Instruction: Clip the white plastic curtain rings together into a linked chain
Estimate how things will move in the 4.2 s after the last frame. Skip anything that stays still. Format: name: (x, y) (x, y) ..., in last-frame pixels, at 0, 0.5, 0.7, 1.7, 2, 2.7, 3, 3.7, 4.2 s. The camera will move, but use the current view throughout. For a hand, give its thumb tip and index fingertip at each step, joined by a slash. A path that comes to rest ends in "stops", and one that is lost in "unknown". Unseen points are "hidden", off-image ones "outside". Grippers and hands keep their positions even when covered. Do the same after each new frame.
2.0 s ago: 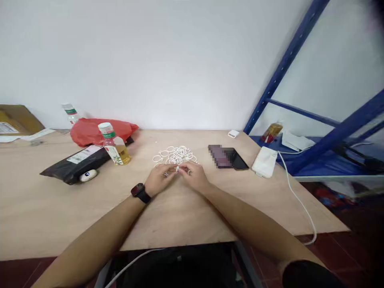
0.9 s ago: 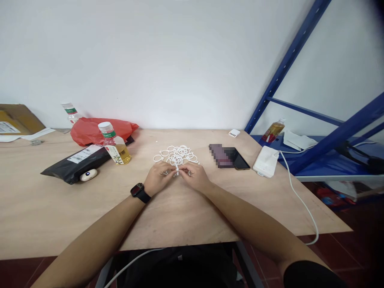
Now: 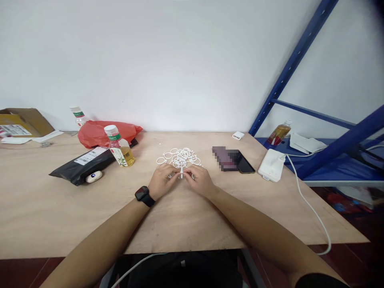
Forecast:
white plastic curtain ring: (182, 174) (161, 170) (158, 171) (144, 179) stops
white plastic curtain ring: hidden (167, 181) (167, 181) (176, 181) (178, 176) (176, 172) (168, 173) (145, 174) (145, 174)
white plastic curtain ring: hidden hidden (196, 177) (195, 178) (186, 172) (180, 177) (180, 177) (179, 174) (181, 179)
left hand: (180, 173)/(180, 173) (165, 167)/(165, 167) (155, 163)/(155, 163) (176, 178)/(170, 181) (180, 178)/(177, 176) (176, 173)/(178, 172) (154, 166)/(153, 168) (178, 169)/(178, 167) (180, 174)/(180, 174)
right hand: (184, 172)/(183, 175) (190, 169)/(188, 171) (199, 166)/(196, 166) (195, 179)/(190, 179) (192, 173)/(188, 173) (183, 175)/(181, 175) (182, 182)/(179, 179) (185, 178)/(180, 181) (184, 176)/(182, 173)

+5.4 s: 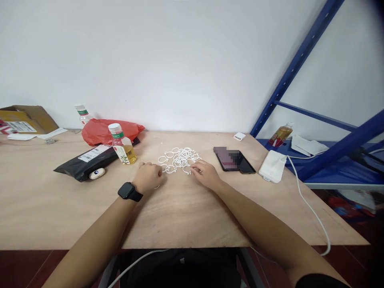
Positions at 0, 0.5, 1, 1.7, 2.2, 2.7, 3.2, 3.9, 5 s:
white plastic curtain ring: (187, 170) (186, 169) (186, 172) (184, 176) (183, 177) (175, 182) stops
white plastic curtain ring: hidden hidden hidden hidden hidden hidden (183, 169) (184, 172) (172, 191)
left hand: (160, 175)/(159, 178) (167, 168)/(170, 169) (185, 177)/(187, 170) (183, 174)/(186, 174) (184, 175)/(183, 178) (172, 171)/(172, 171) (183, 177)/(184, 177) (184, 174)/(184, 174) (172, 172)/(175, 173)
right hand: (192, 168)/(189, 168) (190, 171)/(187, 171) (188, 171)/(186, 169) (185, 174)/(184, 174) (184, 175)/(185, 176) (180, 183)/(174, 182) (188, 170)/(185, 166) (186, 173)/(182, 172) (196, 165)/(193, 165)

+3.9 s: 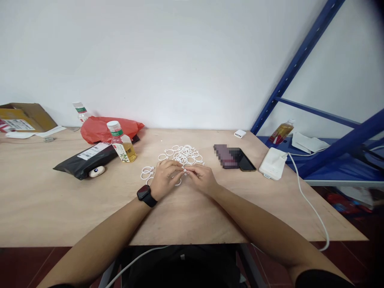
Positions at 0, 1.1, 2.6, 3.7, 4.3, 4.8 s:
white plastic curtain ring: (184, 170) (173, 190) stops
white plastic curtain ring: hidden (187, 167) (184, 171) (178, 173) hidden hidden
white plastic curtain ring: hidden hidden hidden (199, 165) (188, 168) (184, 176)
left hand: (184, 172)/(185, 172) (173, 170)/(175, 171) (185, 175)/(185, 174) (178, 174)/(181, 174) (182, 174)/(183, 169) (185, 173)/(186, 173)
right hand: (187, 171)/(182, 170) (197, 163)/(193, 163) (186, 173)/(184, 173) (204, 165)/(197, 162) (195, 169)/(191, 167) (186, 172)/(185, 170)

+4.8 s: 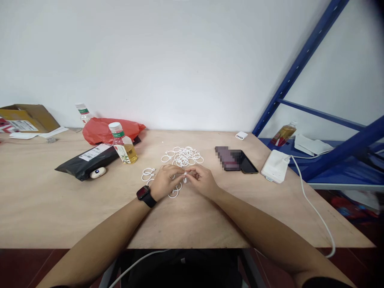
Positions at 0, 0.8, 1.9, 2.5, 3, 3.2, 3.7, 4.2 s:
white plastic curtain ring: hidden hidden hidden (186, 169) (188, 169) (187, 172) (187, 175) (171, 176)
left hand: (186, 175)/(187, 175) (185, 177)/(185, 178) (178, 171)/(176, 170) (187, 174)/(186, 171) (186, 173)/(186, 168) (186, 173)/(187, 170) (186, 173)/(186, 174) (171, 164)/(171, 163)
right hand: (187, 174)/(186, 171) (186, 176)/(186, 179) (188, 176)/(184, 176) (189, 173)/(185, 167) (191, 171)/(187, 169) (189, 172)/(185, 171) (188, 173)/(185, 173) (199, 165)/(196, 163)

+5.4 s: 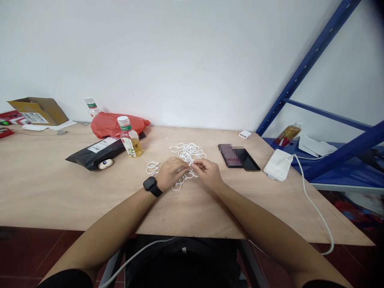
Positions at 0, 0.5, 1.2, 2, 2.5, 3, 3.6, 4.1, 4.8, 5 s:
white plastic curtain ring: (191, 166) (190, 169) (197, 173) (197, 173) (197, 173) (197, 173) hidden hidden hidden hidden
white plastic curtain ring: hidden hidden hidden (188, 161) (189, 163) (184, 169) hidden hidden hidden hidden
white plastic curtain ring: hidden hidden hidden hidden hidden (194, 158) (190, 161) (189, 166) (190, 169) (191, 164)
left hand: (190, 169)/(189, 169) (189, 168)/(189, 166) (183, 167)/(186, 166) (186, 168)/(185, 167) (187, 169)/(185, 167) (187, 169)/(185, 167) (185, 163)/(187, 160) (187, 166)/(188, 164) (188, 166)/(188, 166) (182, 163)/(183, 162)
right hand: (193, 165)/(192, 164) (192, 167)/(189, 167) (202, 162)/(198, 158) (195, 166)/(194, 166) (196, 164)/(197, 165) (200, 160)/(201, 162) (194, 161)/(193, 159) (190, 167)/(189, 166) (192, 165)/(190, 166) (201, 161)/(199, 161)

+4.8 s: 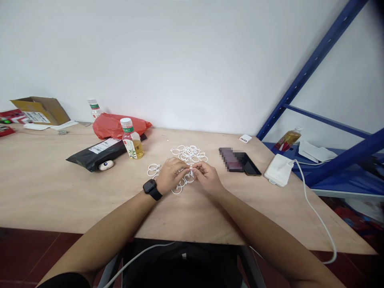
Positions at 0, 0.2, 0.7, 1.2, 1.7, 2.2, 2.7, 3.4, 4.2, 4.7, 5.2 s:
white plastic curtain ring: hidden hidden (187, 163) (187, 161) (188, 168) (188, 172) hidden hidden hidden hidden hidden
white plastic curtain ring: hidden hidden hidden hidden hidden hidden (201, 160) (198, 157) (189, 168) (189, 169) (193, 172)
right hand: (194, 168)/(192, 168) (202, 164)/(200, 164) (189, 166)/(189, 163) (192, 165)/(190, 165) (191, 166)/(189, 166) (191, 166)/(188, 167) (203, 163)/(202, 162) (204, 156)/(203, 159) (192, 168)/(189, 166) (191, 169)/(188, 170) (199, 164)/(195, 159)

